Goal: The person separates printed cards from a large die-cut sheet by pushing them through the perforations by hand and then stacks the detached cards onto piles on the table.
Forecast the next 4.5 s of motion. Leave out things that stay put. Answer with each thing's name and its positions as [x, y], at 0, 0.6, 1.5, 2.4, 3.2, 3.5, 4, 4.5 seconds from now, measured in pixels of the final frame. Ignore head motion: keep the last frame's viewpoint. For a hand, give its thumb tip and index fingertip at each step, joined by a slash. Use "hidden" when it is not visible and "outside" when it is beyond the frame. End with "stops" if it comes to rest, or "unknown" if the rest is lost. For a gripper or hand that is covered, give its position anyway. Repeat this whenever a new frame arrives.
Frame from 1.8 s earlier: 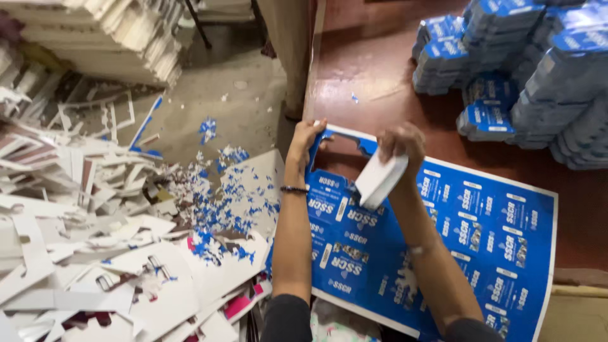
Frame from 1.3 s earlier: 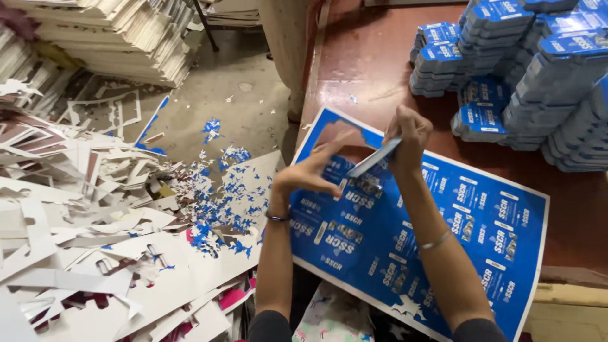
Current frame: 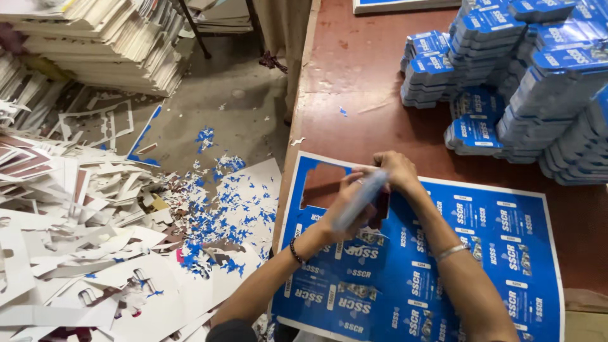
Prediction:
large blue die-cut sheet stack: [413, 255] [413, 267] [396, 247] [375, 231] stops
bundle of blue SSCR cards: [359, 201] [343, 203] [326, 178] [341, 142] [372, 166] [333, 143] [326, 142] [406, 156]
left hand: [375, 215]/[378, 187] [350, 220]/[346, 195] [324, 176]/[323, 173] [353, 139]/[349, 135] [347, 143]/[360, 143] [305, 130]/[319, 124] [302, 132]/[308, 125] [366, 154]/[343, 129]
right hand: [361, 172]/[379, 176] [378, 210]/[373, 192] [358, 174]/[349, 151] [356, 151]/[363, 139] [393, 139]/[384, 159] [480, 105]/[460, 125] [365, 145]/[368, 126] [447, 159]/[445, 152]

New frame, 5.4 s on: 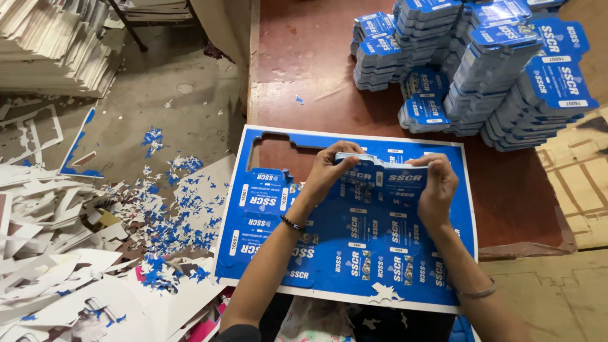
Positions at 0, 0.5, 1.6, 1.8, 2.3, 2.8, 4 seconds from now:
bundle of blue SSCR cards: [382, 173] [379, 152] [381, 173] [382, 173] [389, 169] [386, 184] outside
left hand: [357, 158]/[359, 160] [352, 146]/[345, 144] [348, 173]/[348, 157] [350, 177]/[344, 154] [346, 162]/[353, 166] [328, 145]/[361, 155] [342, 151]/[357, 164]
right hand: [438, 163]/[418, 165] [427, 134]/[413, 136] [409, 186]/[414, 174] [413, 184]/[418, 172] [428, 180]/[422, 169] [428, 185]/[421, 170] outside

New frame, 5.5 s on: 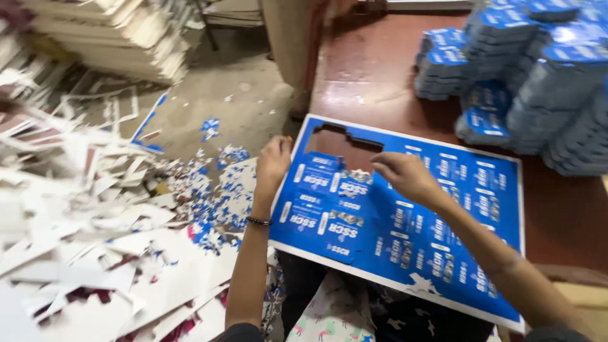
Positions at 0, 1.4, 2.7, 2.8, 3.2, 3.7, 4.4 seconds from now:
bundle of blue SSCR cards: [334, 182] [340, 177] [422, 146] [406, 150] [409, 154] [377, 125] [394, 121]
left hand: [291, 139]/[290, 144] [311, 136]/[301, 140] [416, 150]/[413, 142] [401, 149]/[405, 144] [400, 158]/[410, 152] [376, 132]/[378, 123] [385, 148]/[382, 133]
right hand: [378, 166]/[377, 163] [323, 151]/[327, 150] [447, 140]/[433, 145] [428, 146]/[420, 155] [441, 153]/[421, 153] [495, 141]/[473, 128] [351, 143]/[355, 105]

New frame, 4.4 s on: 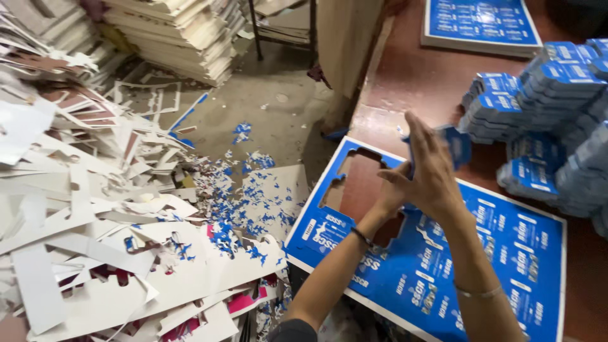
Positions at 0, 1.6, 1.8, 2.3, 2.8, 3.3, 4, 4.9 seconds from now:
large blue die-cut sheet stack: [432, 249] [432, 249] [432, 249] [432, 249] [432, 249] [432, 249] [432, 249] [448, 260]
bundle of blue SSCR cards: [439, 152] [426, 175] [414, 168] [434, 175] [504, 171] outside outside outside
left hand: [425, 177]/[424, 161] [418, 170]/[431, 173] [407, 158]/[412, 153] [420, 154]/[420, 151] [441, 169]/[440, 164] [445, 182]/[439, 172] [428, 172]/[426, 173] [351, 183]/[331, 181]
right hand: [399, 169]/[408, 131] [406, 162]/[404, 144] [395, 165]/[415, 126] [462, 199]/[449, 191] [531, 210]/[521, 194] outside outside [334, 209]/[343, 207]

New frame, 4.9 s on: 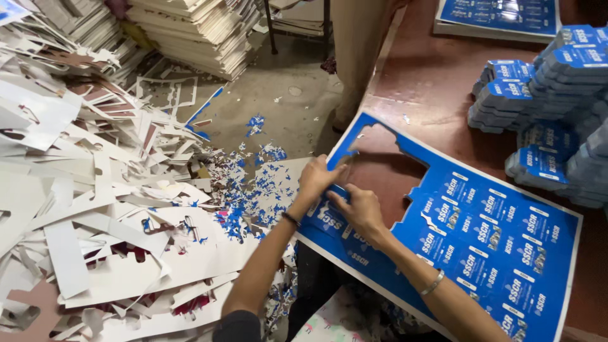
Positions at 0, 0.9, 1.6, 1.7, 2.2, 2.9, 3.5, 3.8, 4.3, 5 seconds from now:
large blue die-cut sheet stack: [439, 242] [426, 216] stops
bundle of blue SSCR cards: [344, 226] [420, 156] [434, 163] [425, 160] [405, 149] [413, 142] [448, 151] outside outside outside
left hand: [349, 169]/[330, 168] [396, 146]/[391, 144] [426, 154]/[435, 162] [419, 150]/[430, 156] [406, 142]/[406, 140] [411, 140]/[408, 131] [435, 158]/[416, 137] [441, 177]/[418, 139] [442, 179]/[427, 141] [442, 171]/[427, 136]
right hand: [331, 193]/[341, 193] [463, 132]/[441, 131] [468, 161]/[457, 175] [511, 156]/[495, 173] [428, 156]/[436, 134] [443, 168]/[450, 150] [488, 152]/[486, 145] outside outside outside

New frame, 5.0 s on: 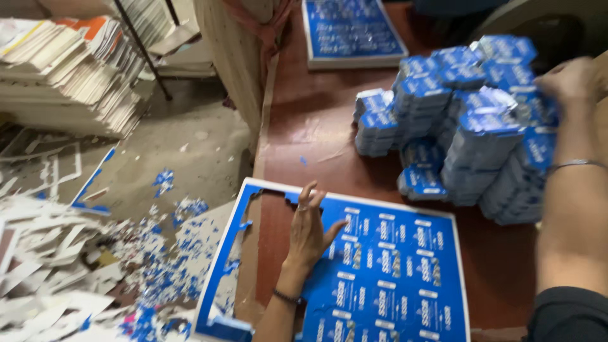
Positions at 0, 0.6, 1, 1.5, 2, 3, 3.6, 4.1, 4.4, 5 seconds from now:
large blue die-cut sheet stack: [340, 271] [345, 286] [349, 306] outside [344, 333] [295, 252] [303, 254] [319, 258] [304, 253] [313, 261]
left hand: [346, 220]/[323, 191] [325, 212]/[317, 215] [333, 223]/[321, 220] [315, 250]/[318, 243] [297, 237]/[300, 228] [294, 196]/[299, 178] [299, 212]/[306, 184] [302, 207]/[307, 178] [303, 204]/[310, 185] [293, 197]/[296, 171]
right hand: [547, 73]/[555, 70] [359, 205]/[365, 198] [341, 203]/[355, 204] [352, 226]/[364, 234] [334, 202]/[349, 212] [320, 168]/[324, 169] [314, 179]/[326, 189] [384, 193]/[400, 199] [406, 176]/[412, 204] [405, 170]/[398, 187]

